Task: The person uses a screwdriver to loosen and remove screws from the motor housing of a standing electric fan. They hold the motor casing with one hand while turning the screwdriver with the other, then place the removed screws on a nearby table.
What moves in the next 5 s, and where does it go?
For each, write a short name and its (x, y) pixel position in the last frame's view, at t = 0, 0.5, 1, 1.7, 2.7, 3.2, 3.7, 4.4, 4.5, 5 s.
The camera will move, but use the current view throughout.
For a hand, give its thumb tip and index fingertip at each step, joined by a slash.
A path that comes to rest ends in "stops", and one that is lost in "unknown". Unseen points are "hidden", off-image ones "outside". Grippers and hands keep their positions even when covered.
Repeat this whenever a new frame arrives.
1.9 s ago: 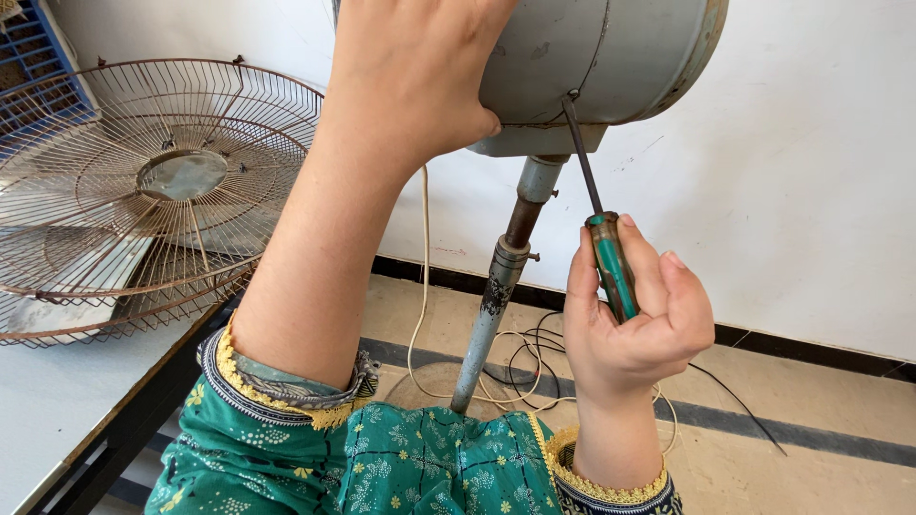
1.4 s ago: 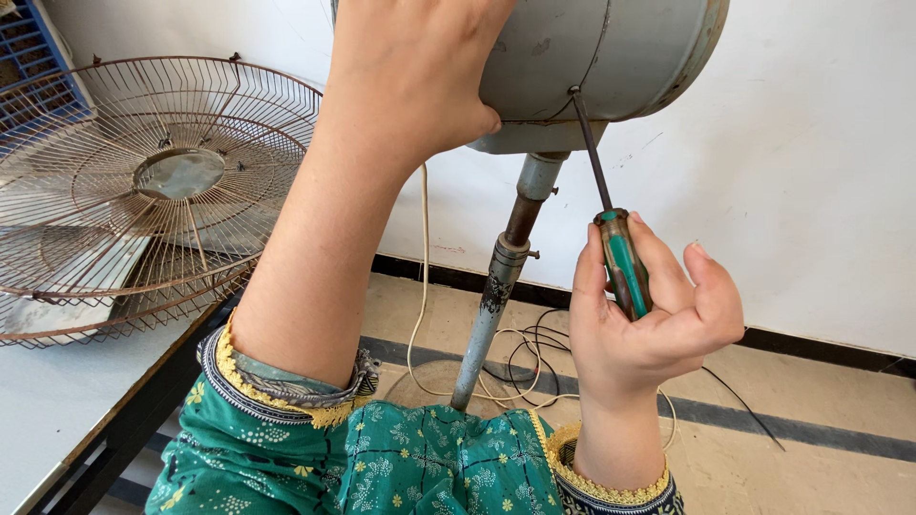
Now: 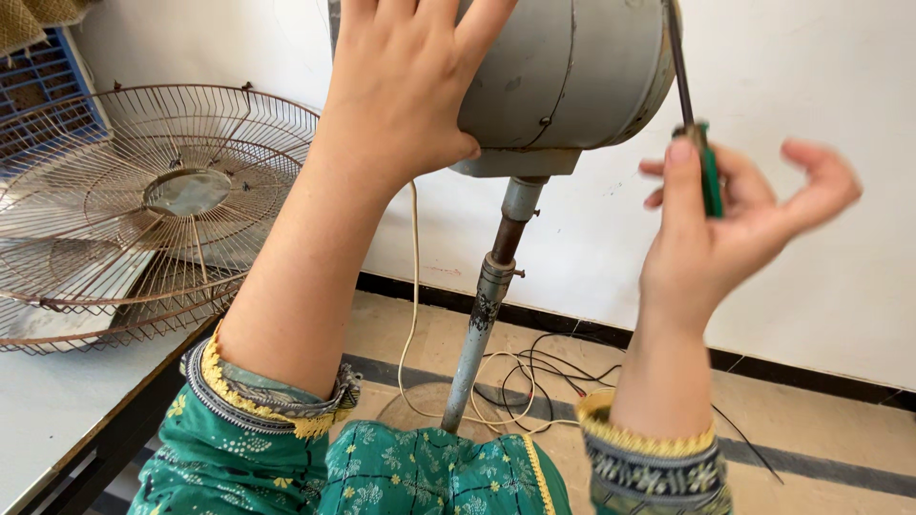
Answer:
green-handled screwdriver: (691, 132) outside outside outside outside outside outside outside outside outside
grey fan motor housing on a stand: hidden (494, 63) (506, 54) (461, 68) (498, 48) (517, 34) (562, 76) (627, 23) (647, 15) (647, 15)
right hand: (684, 151)/(768, 158) outside outside outside outside outside outside outside outside outside

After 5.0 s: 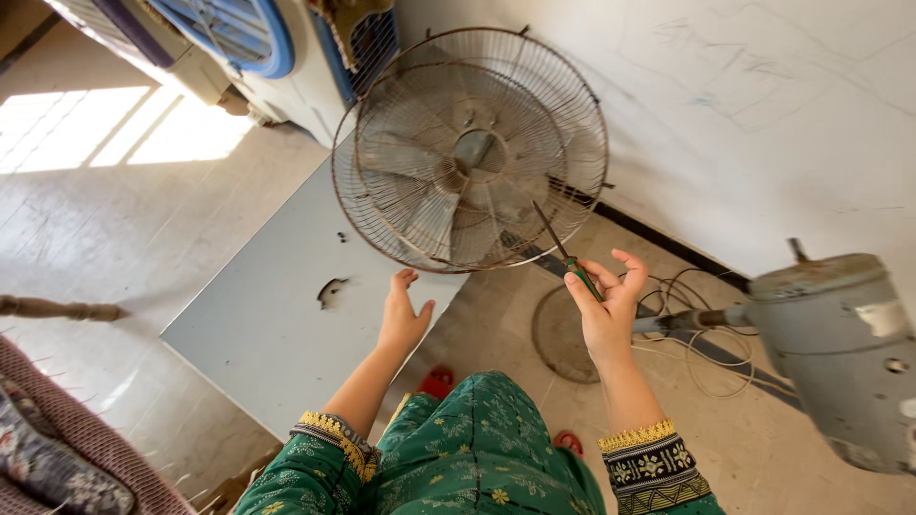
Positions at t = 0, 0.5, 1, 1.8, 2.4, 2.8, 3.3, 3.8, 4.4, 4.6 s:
green-handled screwdriver: (568, 260) (492, 255) (494, 262) (541, 289) outside outside outside outside (914, 305) (914, 303)
grey fan motor housing on a stand: (847, 360) (847, 360) (847, 360) (847, 360) (828, 377) (809, 371) (808, 386) (801, 378) stops
small curved metal bracket: (329, 289) (329, 289) (355, 303) (461, 280) (788, 392) (899, 386) outside (908, 320) (884, 316) (885, 315)
left hand: (432, 303)/(410, 272) (333, 295)/(322, 280) (337, 310)/(333, 286) (443, 287)/(442, 279) (770, 396)/(791, 411) (866, 388)/(902, 408) (897, 353)/outside (875, 330)/(915, 328) (896, 331)/outside (897, 335)/outside
right hand: (573, 279)/(613, 255) (495, 271)/(527, 246) (498, 276)/(527, 252) (532, 304)/(573, 269) outside outside outside outside (886, 322)/outside (884, 314)/outside

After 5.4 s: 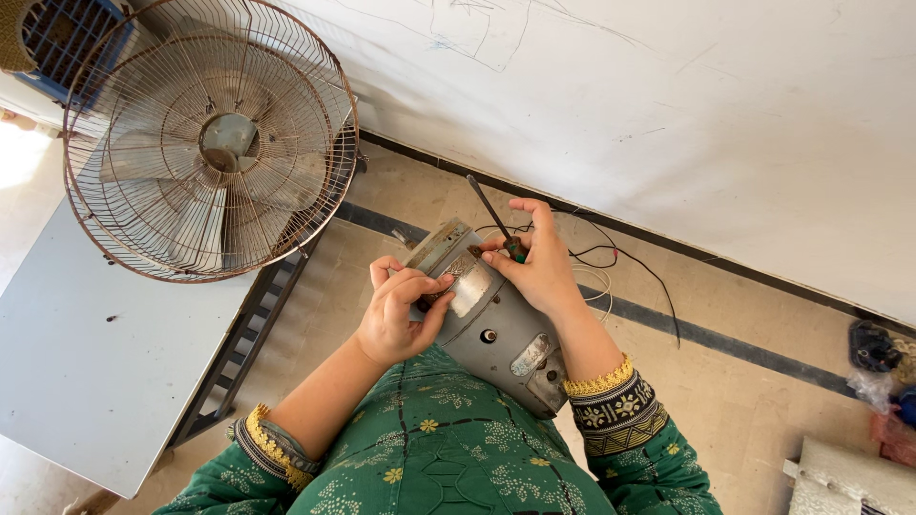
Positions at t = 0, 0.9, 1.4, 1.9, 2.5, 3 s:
small curved metal bracket: (458, 267) (441, 287) (457, 283) stops
left hand: (449, 291)/(430, 285) (447, 294)/(420, 273) (441, 316)/(414, 280) stops
right hand: (487, 256)/(510, 209) (463, 267)/(500, 211) (477, 263)/(516, 211) stops

